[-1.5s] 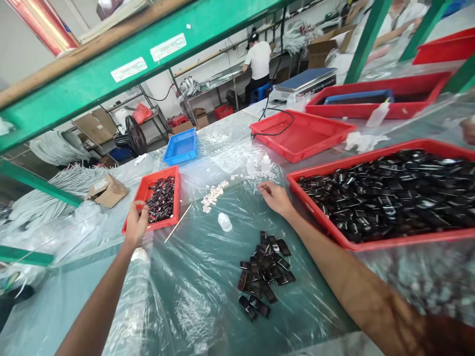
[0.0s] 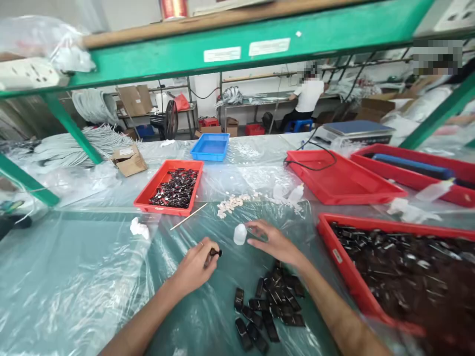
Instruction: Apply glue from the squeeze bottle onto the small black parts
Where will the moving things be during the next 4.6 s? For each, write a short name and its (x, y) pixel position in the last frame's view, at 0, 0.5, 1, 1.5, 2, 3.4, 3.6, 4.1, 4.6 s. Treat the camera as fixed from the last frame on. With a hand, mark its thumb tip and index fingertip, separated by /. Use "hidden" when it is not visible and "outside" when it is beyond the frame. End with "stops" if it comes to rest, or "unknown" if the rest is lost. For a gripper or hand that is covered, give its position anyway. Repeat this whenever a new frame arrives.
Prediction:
translucent squeeze bottle with white nozzle: (240, 234) (237, 246) (233, 249) (235, 254) (234, 254) (233, 240) (237, 243) (234, 249) (235, 252)
small black plastic part: (215, 252) (202, 248) (209, 247) (214, 253) (214, 254) (214, 249) (211, 247) stops
left hand: (214, 259)/(221, 258) (200, 248)/(207, 248) (207, 250)/(214, 242) (212, 253)/(217, 248) (214, 255)/(219, 249) (208, 256)/(221, 240) (207, 248)/(216, 243) (206, 250)/(211, 249) (208, 250)/(212, 249)
right hand: (249, 237)/(247, 228) (237, 255)/(237, 242) (233, 261)/(226, 239) (233, 262)/(227, 244) (234, 262)/(226, 245) (233, 237)/(232, 234) (233, 242)/(231, 237) (230, 251)/(229, 245) (230, 256)/(230, 243)

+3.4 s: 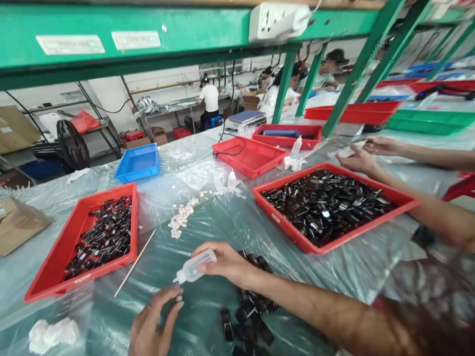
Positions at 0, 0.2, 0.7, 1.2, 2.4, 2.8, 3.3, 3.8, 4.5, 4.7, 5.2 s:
translucent squeeze bottle with white nozzle: (196, 267) (200, 269) (201, 278) (202, 284) (209, 296) (210, 293) (210, 293) (213, 254) (204, 257) stops
small black plastic part: (178, 294) (173, 294) (174, 300) (172, 300) (180, 303) (182, 303) (181, 302) (181, 303) (168, 294) (167, 295) (171, 302)
left hand: (177, 305)/(181, 279) (170, 298)/(178, 285) (169, 302)/(174, 299) (172, 300)/(175, 299) (177, 302)/(181, 303) (176, 302)/(184, 302) (177, 303)/(186, 300) (178, 303)/(181, 302) (169, 295)/(172, 291) (170, 297)/(173, 294) (172, 304)/(174, 297)
right hand: (195, 264)/(192, 260) (195, 273)/(193, 265) (195, 288)/(193, 276) (198, 293)/(191, 278) (207, 303)/(193, 295) (209, 299)/(194, 289) (208, 297)/(194, 292) (208, 263)/(205, 250) (201, 225)/(201, 223) (185, 215)/(188, 211) (184, 242)/(187, 241)

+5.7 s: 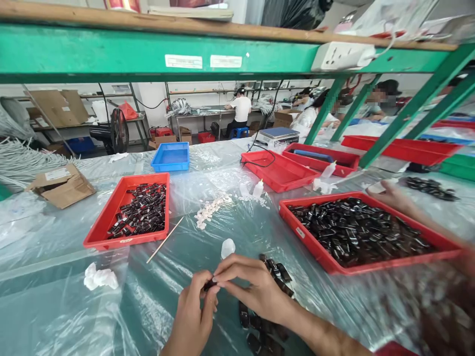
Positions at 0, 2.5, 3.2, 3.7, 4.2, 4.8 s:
small black plastic part: (210, 284) hidden hidden (200, 271) (210, 273) (210, 286)
right hand: (221, 286)/(212, 284) (245, 208)/(246, 207) (233, 241)/(227, 249) (223, 262)/(222, 267) (225, 277)/(222, 278) (223, 299)/(223, 284)

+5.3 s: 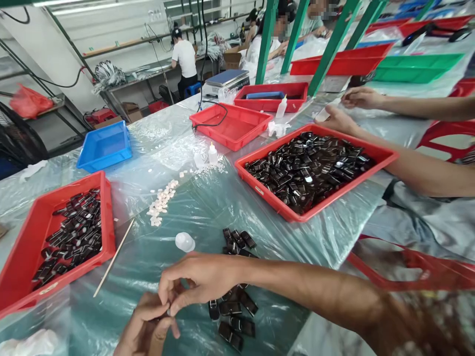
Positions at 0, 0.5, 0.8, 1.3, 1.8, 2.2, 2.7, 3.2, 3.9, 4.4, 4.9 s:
small black plastic part: (163, 315) (151, 306) (141, 317) (75, 272) hidden hidden hidden hidden hidden hidden hidden
small black plastic part: hidden hidden hidden hidden hidden (83, 259) (207, 316) (204, 319) (206, 308) (183, 299) (175, 293)
right hand: (169, 322)/(169, 300) (188, 208)/(186, 214) (201, 198)/(203, 201) (202, 198)/(204, 200) (201, 198)/(205, 201) (200, 198)/(205, 202) (198, 197)/(203, 202) (196, 197)/(204, 203) (196, 206)/(197, 209) stops

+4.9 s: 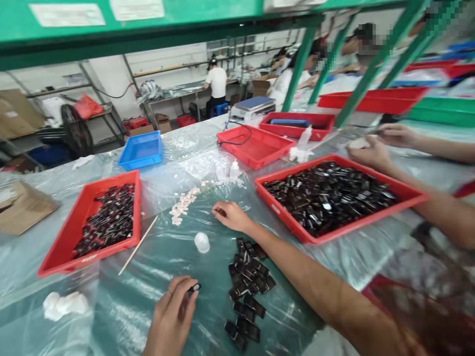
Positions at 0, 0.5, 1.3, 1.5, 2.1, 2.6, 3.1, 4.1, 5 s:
translucent squeeze bottle with white nozzle: (202, 242) (202, 242) (194, 260) (195, 260) (195, 266) (196, 269) (199, 253) (195, 260) (202, 243)
small black plastic part: (191, 276) (186, 270) (170, 269) (173, 267) (174, 268) (175, 268) (172, 268) (173, 272) (173, 284)
right hand: (217, 207)/(217, 211) (214, 242)/(205, 228) (202, 267)/(183, 257) (202, 266)/(181, 256) (202, 271)/(184, 267) (204, 271)/(183, 270) (200, 262)/(192, 250) (199, 264)/(185, 257) (200, 250)/(197, 239)

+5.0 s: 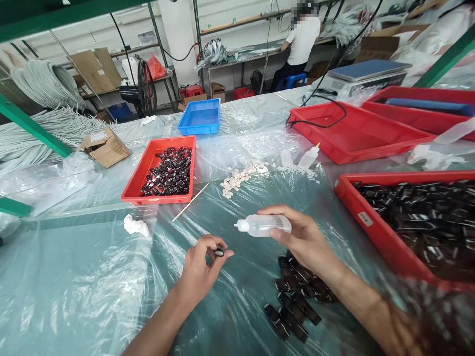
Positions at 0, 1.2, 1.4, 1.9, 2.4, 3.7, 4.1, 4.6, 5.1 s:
translucent squeeze bottle with white nozzle: (266, 225) (254, 241) (256, 242) (257, 244) (257, 246) (253, 243) (253, 245) (256, 216) (246, 228)
small black plastic part: (219, 252) (222, 243) (223, 243) (225, 245) (224, 244) (221, 243) (221, 245) (216, 239) (224, 245)
left hand: (227, 252)/(218, 251) (221, 244)/(228, 240) (221, 245)/(229, 240) (221, 246)/(230, 241) (223, 246)/(230, 241) (219, 248)/(231, 238) (219, 247)/(230, 238) (216, 244)/(225, 238) (221, 248)/(234, 243)
right hand: (262, 231)/(258, 219) (253, 249)/(246, 234) (254, 250)/(246, 236) (256, 251)/(246, 238) (259, 250)/(246, 239) (254, 256)/(244, 239) (257, 258)/(243, 241) (254, 221)/(252, 210) (247, 235)/(245, 222)

